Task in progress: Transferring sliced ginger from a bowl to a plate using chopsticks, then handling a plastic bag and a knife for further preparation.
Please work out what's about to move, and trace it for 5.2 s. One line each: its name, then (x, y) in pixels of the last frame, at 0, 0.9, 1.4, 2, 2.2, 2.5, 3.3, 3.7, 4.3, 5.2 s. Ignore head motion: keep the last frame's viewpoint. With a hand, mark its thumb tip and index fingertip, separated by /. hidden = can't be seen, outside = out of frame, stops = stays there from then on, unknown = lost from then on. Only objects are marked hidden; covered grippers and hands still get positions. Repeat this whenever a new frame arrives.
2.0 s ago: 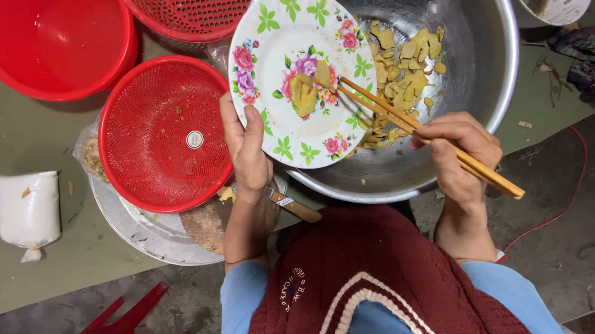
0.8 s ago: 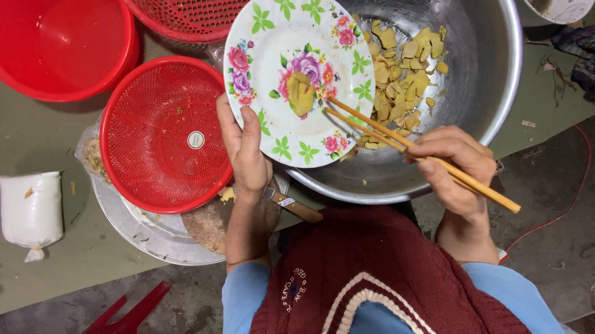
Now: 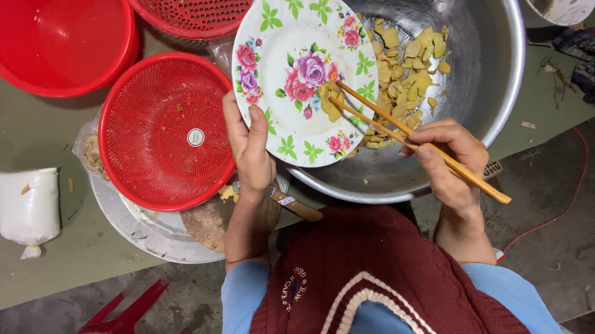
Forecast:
white floral plate: (305, 79) (299, 78) (307, 74) (324, 66) (323, 67) (337, 63) (318, 68) (317, 66) (370, 84) (322, 81)
wooden chopstick: (424, 141) (454, 140) (465, 138) (470, 137) (492, 136) (471, 133) (426, 129) (435, 126) outside (552, 157)
wooden chopstick: (418, 149) (447, 146) (459, 143) (462, 145) (483, 143) (462, 141) (421, 133) (430, 131) (480, 144) (548, 163)
large yellow ginger slice: (330, 100) (333, 95) (349, 97) (354, 85) (365, 89) (399, 77) (399, 77) (399, 77) (478, 123) (419, 102)
left hand: (256, 109)/(254, 92) (248, 106)/(247, 86) (253, 105)/(253, 84) (259, 96)/(261, 76) (259, 96)/(262, 76) (282, 90)/(281, 70) (274, 87)/(274, 65) (270, 88)/(268, 67) (292, 102)/(290, 73) (275, 131)/(257, 98)
right hand: (422, 146)/(416, 136) (456, 131)/(442, 137) (463, 126)/(452, 132) (462, 134)/(459, 136) (482, 130)/(480, 136) (464, 132)/(460, 130) (420, 128)/(416, 128) (455, 132)/(429, 128) (578, 116)/(533, 105) outside

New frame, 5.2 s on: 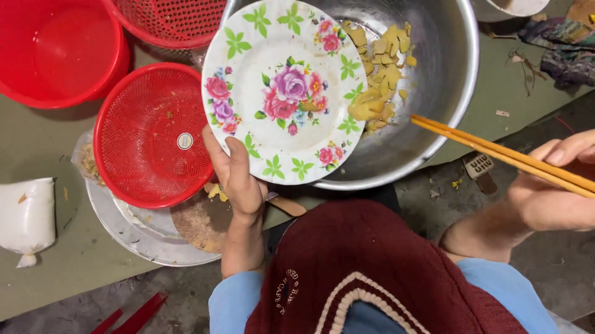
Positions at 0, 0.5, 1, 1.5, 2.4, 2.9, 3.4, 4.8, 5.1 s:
white floral plate: (284, 92) (280, 92) (432, 99) (527, 106) (496, 88) (509, 89) (500, 80) stops
wooden chopstick: (507, 152) (481, 120) hidden hidden (495, 152) (510, 164) (529, 86) (419, 82) (457, 92)
wooden chopstick: (504, 158) (481, 130) hidden hidden (498, 156) (514, 167) (529, 93) (288, 94) (251, 128)
pile of sliced ginger: (383, 74) (383, 74) (383, 74) (383, 74) (383, 74) (383, 74) (383, 74) (332, 73) (330, 71)
left hand: (229, 139)/(216, 110) (223, 130)/(214, 106) (344, 111)/(346, 92) (549, 254)/(581, 171) unknown
right hand: outside/(583, 156) (571, 126)/(510, 117) (581, 113)/(527, 97) (567, 139)/(552, 128) (536, 116)/(527, 121) (518, 121)/(521, 132) (576, 116)/(555, 116) (385, 77)/(385, 96) (439, 84)/(436, 109)

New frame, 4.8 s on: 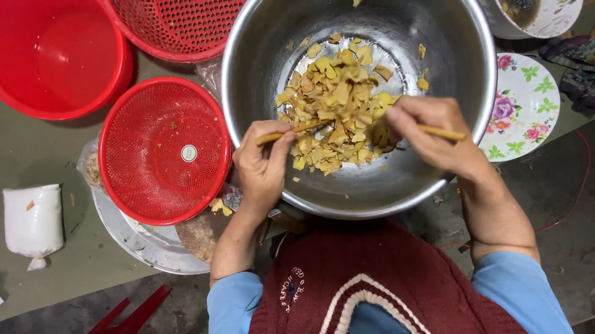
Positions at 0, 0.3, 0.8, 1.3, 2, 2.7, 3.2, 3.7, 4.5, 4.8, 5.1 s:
wooden chopstick: (430, 130) (470, 149) (432, 103) (399, 86) (376, 171) (373, 178) stops
wooden chopstick: (293, 132) (255, 170) (267, 115) (274, 144) (370, 189) (359, 189) stops
plastic bag of white sugar: (33, 223) (33, 223) (33, 223) (33, 223) (33, 223) (33, 223) (33, 216) (30, 223) (20, 227) stops
knife with wooden handle: (277, 216) (277, 216) (277, 216) (277, 216) (277, 216) (277, 216) (277, 216) (277, 216) (277, 216) (277, 216) (262, 208)
left hand: (287, 135)/(287, 131) (248, 171)/(245, 168) (262, 124)/(261, 121) (272, 163)/(271, 158) (377, 213)/(388, 204) (145, 240)/(145, 235) (40, 198)/(25, 198) (42, 200)/(23, 206) (140, 225)/(135, 224) (130, 218)/(124, 205) (136, 204)/(114, 197)
right hand: (394, 115)/(393, 132) (450, 130)/(446, 152) (421, 79)/(410, 100) (390, 87)/(396, 96) (385, 179)/(370, 170) (429, 151)/(426, 147) unknown

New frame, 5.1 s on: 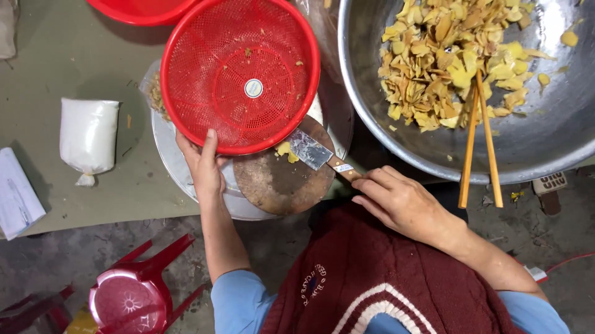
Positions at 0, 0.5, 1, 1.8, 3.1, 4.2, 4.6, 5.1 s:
red fine-mesh colander: (240, 73) (130, 69) outside outside (152, 5) stops
plastic bag of white sugar: (88, 136) (88, 136) (88, 136) (88, 136) (82, 111) (439, 262) outside (454, 289)
knife with wooden handle: (331, 161) (323, 154) (323, 155) (323, 156) (325, 148) (325, 148) (316, 151) (300, 150)
left hand: (206, 129)/(183, 120) (123, 135)/(106, 128) (73, 56)/(51, 59) outside/(84, 1) (23, 131)/(30, 131) (277, 260)/(267, 241) (369, 312)/(361, 293) (399, 261)/(404, 254)
right hand: (354, 196)/(353, 185) (341, 180)/(333, 148) (345, 185)/(340, 156) (342, 185)/(338, 158) (414, 171)/(400, 179) (433, 157)/(427, 161) (353, 199)/(344, 181) (412, 199)/(406, 200)

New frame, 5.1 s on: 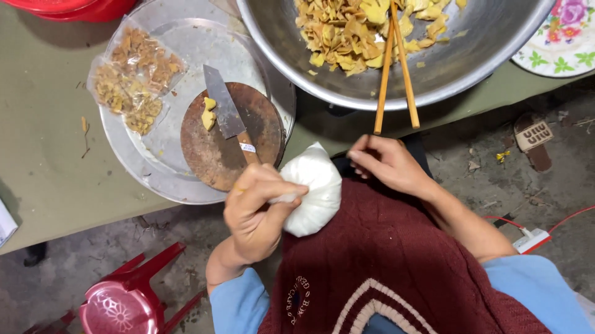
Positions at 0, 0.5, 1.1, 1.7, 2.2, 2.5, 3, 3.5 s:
plastic bag of white sugar: (310, 192) (298, 142) (292, 130) (290, 118) (287, 137) (288, 140) (288, 139) (288, 147)
left hand: (298, 197)/(304, 188) (289, 135)/(298, 137) (304, 157)/(281, 122) (293, 147)/(287, 138) (288, 158)/(268, 141) (290, 160)/(272, 134) (307, 153)/(307, 145) (265, 166)/(253, 146)
right hand: (352, 155)/(348, 159) (314, 157)/(307, 153) (291, 139)/(287, 141) (281, 142)/(273, 149) (293, 150)/(291, 138) (307, 144)/(299, 136) (283, 182)/(275, 110) (286, 146)/(268, 130)

